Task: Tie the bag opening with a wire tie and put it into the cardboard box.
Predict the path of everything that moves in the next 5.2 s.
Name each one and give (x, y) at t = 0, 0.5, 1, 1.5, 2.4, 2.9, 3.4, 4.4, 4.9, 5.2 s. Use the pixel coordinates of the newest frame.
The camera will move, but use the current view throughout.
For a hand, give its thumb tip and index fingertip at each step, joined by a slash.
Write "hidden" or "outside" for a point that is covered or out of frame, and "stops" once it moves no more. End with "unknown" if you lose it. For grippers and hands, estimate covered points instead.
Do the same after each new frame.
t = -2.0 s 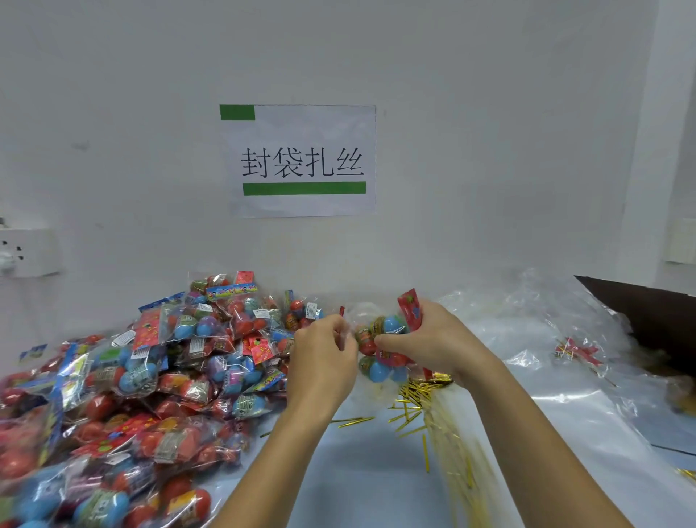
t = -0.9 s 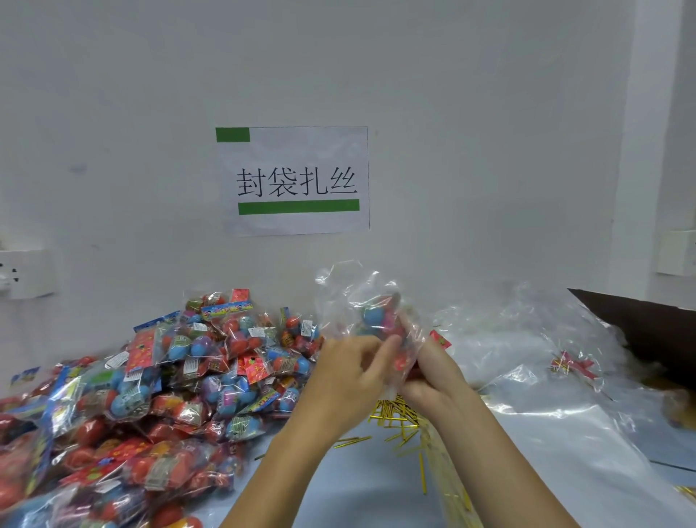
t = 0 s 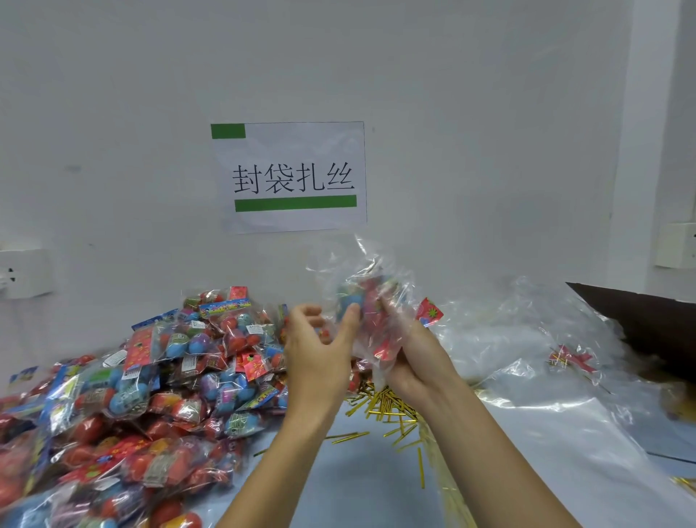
clear plastic bag: (368, 305) (377, 299) (364, 289) (381, 317) (411, 330) (393, 330) (412, 351) (387, 333) (390, 333) (382, 344)
toy egg packet with red header: (377, 314) (388, 299) (355, 296) (389, 306) (416, 314) (396, 324) (390, 321) (377, 315) (378, 306) (378, 306)
left hand: (356, 303)/(327, 311) (373, 303)/(344, 284) (399, 314)/(405, 308) (390, 343)/(389, 360) (398, 372)/(403, 394) (411, 337)/(396, 335) (405, 326)/(409, 335) (349, 338)/(353, 348) (298, 326)/(324, 322) (351, 357)/(366, 351)
right hand: (375, 296)/(353, 295) (380, 298)/(371, 296) (353, 310)/(347, 307) (372, 293)/(366, 309) (412, 298)/(401, 292) (377, 334)/(380, 348) (402, 346)/(397, 353) (368, 305)/(351, 325) (363, 296)/(333, 312) unknown

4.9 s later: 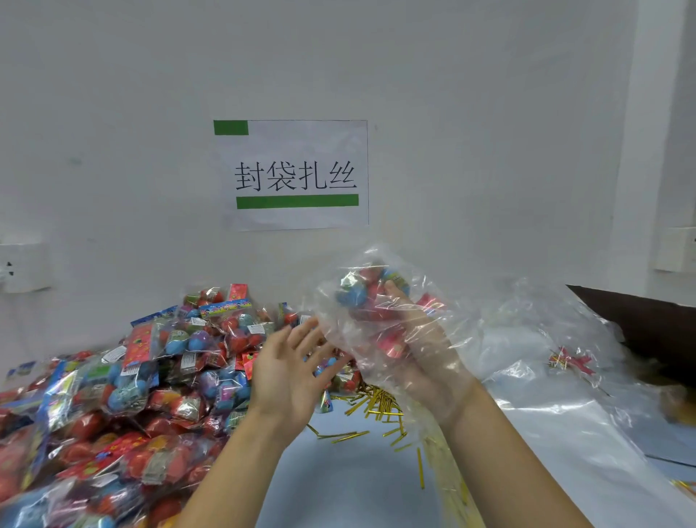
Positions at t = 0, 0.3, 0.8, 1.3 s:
clear plastic bag: (391, 332) (383, 344) (386, 333) (387, 339)
toy egg packet with red header: (381, 305) (380, 305) (379, 305) (366, 310)
left hand: (299, 324)/(326, 320) (352, 356)/(367, 351) (333, 351)/(344, 356) (305, 294)/(314, 325)

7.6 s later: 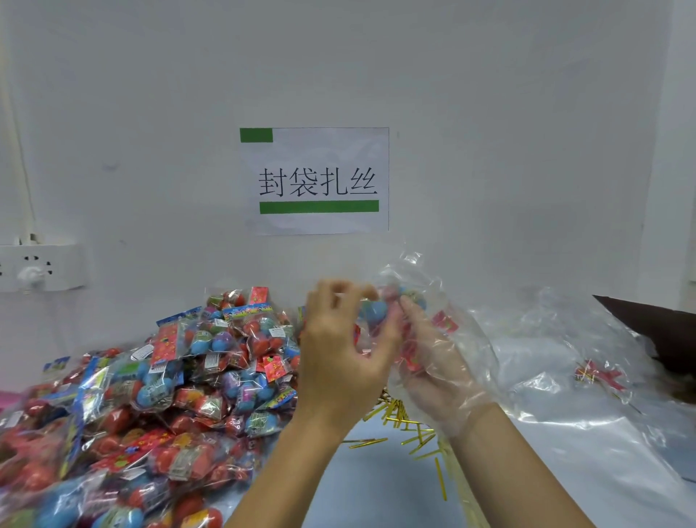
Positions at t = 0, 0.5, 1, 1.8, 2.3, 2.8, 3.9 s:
clear plastic bag: (430, 343) (433, 388) (393, 409) (356, 412) (362, 385) (357, 394) (369, 421)
toy egg packet with red header: hidden hidden (383, 429) (353, 439) (357, 422) (349, 441) (374, 429)
left hand: (398, 311)/(381, 301) (468, 367)/(450, 318) (385, 320)/(384, 333) (347, 315)/(338, 329) (308, 295)/(303, 307) (315, 289)/(314, 300) (279, 425)/(282, 399)

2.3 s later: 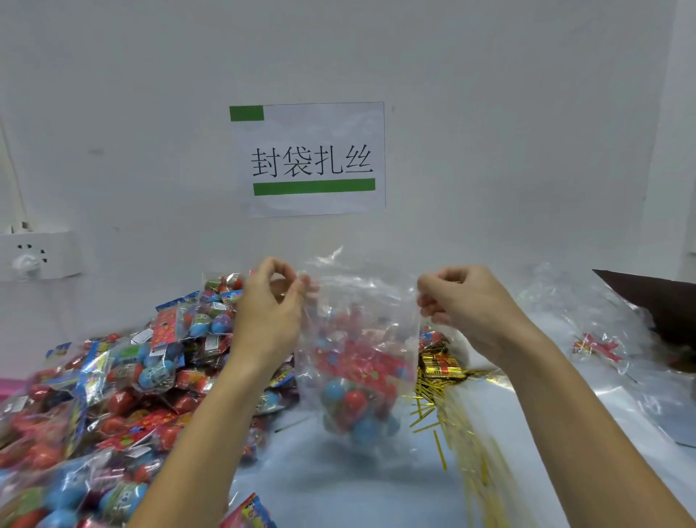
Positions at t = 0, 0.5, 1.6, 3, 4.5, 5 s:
clear plastic bag: (359, 359) (353, 367) (370, 393) stops
toy egg packet with red header: (357, 397) (348, 416) (376, 403) stops
toy egg packet with red header: hidden hidden hidden (368, 316) (354, 344) (366, 361)
left hand: (304, 274)/(299, 286) (311, 267)/(310, 279) (280, 403)/(282, 378) (273, 317)/(279, 319) (332, 314)/(365, 316) (338, 332)/(373, 332)
right hand: (417, 290)/(416, 302) (417, 261)/(417, 266) (406, 288)/(398, 282) (365, 301)/(365, 312) (363, 342)/(343, 342) (342, 347)/(332, 348)

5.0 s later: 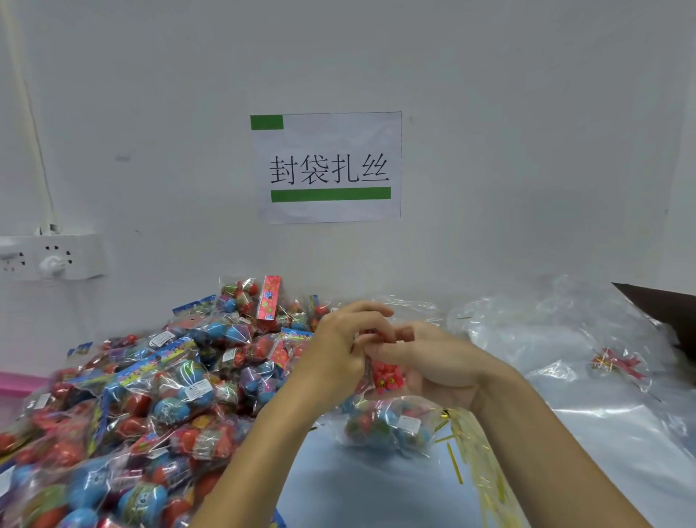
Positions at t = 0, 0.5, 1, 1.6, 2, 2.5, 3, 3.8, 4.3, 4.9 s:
clear plastic bag: (386, 408) (386, 408) (386, 408) (386, 408) (386, 408) (386, 408) (386, 408) (403, 390) (407, 398) (387, 449)
toy egg packet with red header: (386, 416) (386, 416) (386, 416) (386, 416) (386, 416) (386, 416) (386, 416) (410, 414) (398, 433) (357, 487)
toy egg packet with red header: (383, 370) (385, 330) (387, 323) (383, 328) (374, 330) (364, 329) (385, 328) (435, 311) (466, 299) (484, 302)
left hand: (355, 340)/(390, 342) (351, 295)/(323, 288) (375, 337)/(384, 335) (338, 312)/(366, 316) (364, 313)/(359, 317) (371, 330)/(357, 320) (376, 344)/(380, 331) (409, 374)/(399, 345) (391, 424)/(374, 444) (437, 366)/(456, 340)
right hand: (359, 355)/(349, 356) (405, 325)/(400, 338) (413, 315)/(403, 319) (428, 303)/(412, 316) (390, 316)/(381, 325) (391, 303)/(399, 296) (387, 339)/(386, 329) (423, 309)/(422, 305) (453, 293)/(455, 292) (467, 292)/(476, 294)

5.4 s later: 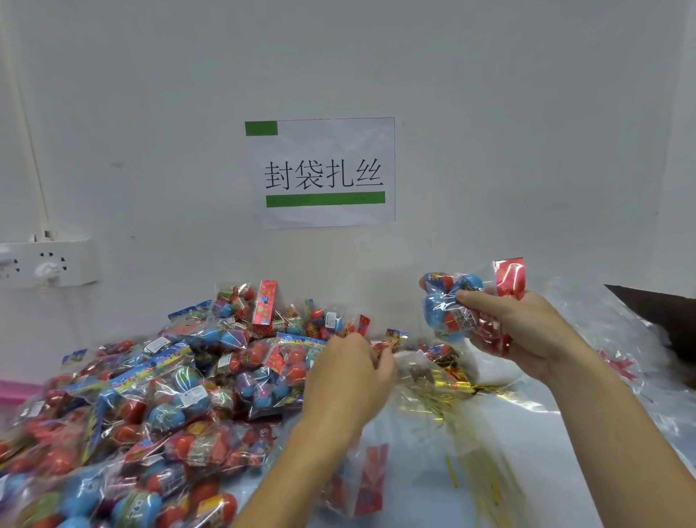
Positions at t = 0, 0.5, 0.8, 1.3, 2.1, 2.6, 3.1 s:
clear plastic bag: (364, 446) (347, 446) (344, 441) (346, 440) (327, 445) (342, 436) (337, 425)
toy egg packet with red header: (348, 484) (328, 481) (325, 477) (327, 478) (318, 472) (331, 466) (326, 461)
toy egg packet with red header: (468, 305) (435, 328) (431, 360) (419, 359) (383, 369) (394, 343) (384, 363)
left hand: (388, 345)/(363, 385) (380, 372)/(390, 370) (371, 366)/(385, 356) (363, 358)/(385, 317) (354, 367)/(363, 338) (359, 360)/(355, 355) (362, 302)/(349, 313)
right hand: (454, 296)/(458, 300) (436, 321)/(419, 307) (418, 365)/(424, 351) (408, 358)/(429, 354) (358, 374)/(374, 373) (373, 333)/(387, 346) (364, 349)/(373, 361)

